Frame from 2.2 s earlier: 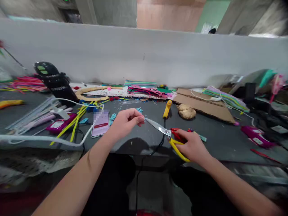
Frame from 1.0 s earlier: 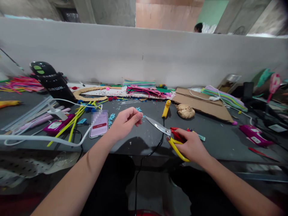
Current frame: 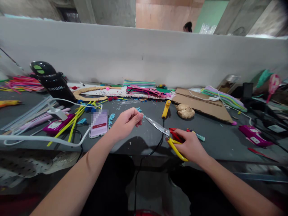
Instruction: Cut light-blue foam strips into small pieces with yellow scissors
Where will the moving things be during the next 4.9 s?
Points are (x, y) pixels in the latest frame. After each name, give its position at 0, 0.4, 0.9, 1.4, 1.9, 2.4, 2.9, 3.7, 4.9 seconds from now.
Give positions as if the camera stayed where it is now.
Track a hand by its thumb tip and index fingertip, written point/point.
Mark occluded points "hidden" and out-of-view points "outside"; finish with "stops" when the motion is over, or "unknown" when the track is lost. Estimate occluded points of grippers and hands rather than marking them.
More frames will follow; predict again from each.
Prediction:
yellow and red handled scissors: (169, 133) (171, 132) (169, 134) (169, 134) (169, 134) (172, 131) (172, 131) (172, 129) (175, 131)
left hand: (144, 115)/(140, 121) (144, 114)/(140, 121) (144, 114)/(139, 122) (144, 116)/(139, 122) (144, 116)/(138, 122) (142, 112)/(137, 121) (123, 105)/(120, 114) (113, 119)/(111, 117) (148, 114)/(147, 116)
right hand: (172, 143)/(171, 140) (171, 141)/(176, 142) (172, 143)/(171, 140) (173, 142)/(172, 141) (173, 143)/(173, 143) (170, 138)/(178, 142) (170, 139)/(179, 143) (173, 138)/(179, 140) (173, 138)/(182, 142)

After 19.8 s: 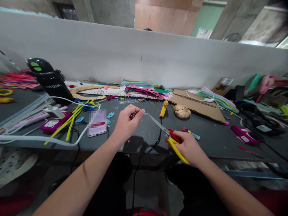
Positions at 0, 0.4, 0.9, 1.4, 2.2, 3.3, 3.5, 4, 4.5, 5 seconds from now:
yellow and red handled scissors: (168, 133) (169, 133) (170, 133) (168, 134) (171, 131) (167, 138) (166, 139) (167, 141) (168, 139) (168, 133)
left hand: (145, 111)/(143, 117) (145, 112)/(142, 117) (144, 111)/(142, 118) (143, 109)/(139, 120) (135, 107)/(133, 114) (108, 114)/(109, 111) (111, 114)/(111, 112) (113, 113)/(113, 113) (120, 110)/(119, 111) (138, 119)/(136, 121)
right hand: (168, 142)/(173, 145) (168, 142)/(175, 145) (168, 142)/(176, 144) (167, 142)/(173, 145) (168, 139)/(176, 142) (173, 143)/(175, 141) (174, 145)/(176, 143) (173, 147)/(177, 147) (173, 146)/(178, 147) (171, 141)/(178, 142)

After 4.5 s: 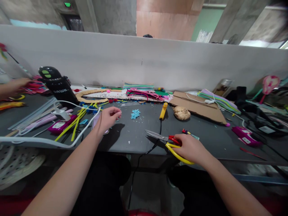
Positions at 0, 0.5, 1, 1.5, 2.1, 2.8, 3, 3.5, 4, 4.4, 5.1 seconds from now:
yellow and red handled scissors: (167, 140) (167, 134) (168, 131) (169, 132) (170, 132) (170, 135) stops
small light-blue strip: hidden (135, 122) (133, 120) (142, 120) (144, 121) (144, 120) stops
left hand: (121, 112)/(121, 113) (137, 120)/(136, 122) (137, 119)/(137, 119) (144, 120)/(142, 121) (144, 119)/(141, 125) (145, 120)/(142, 125) stops
right hand: (172, 147)/(177, 148) (170, 142)/(177, 143) (169, 139)/(175, 141) (169, 139)/(177, 142) (171, 141)/(178, 141) (173, 143)/(177, 143) (174, 143)/(177, 144) (174, 143)/(177, 144) stops

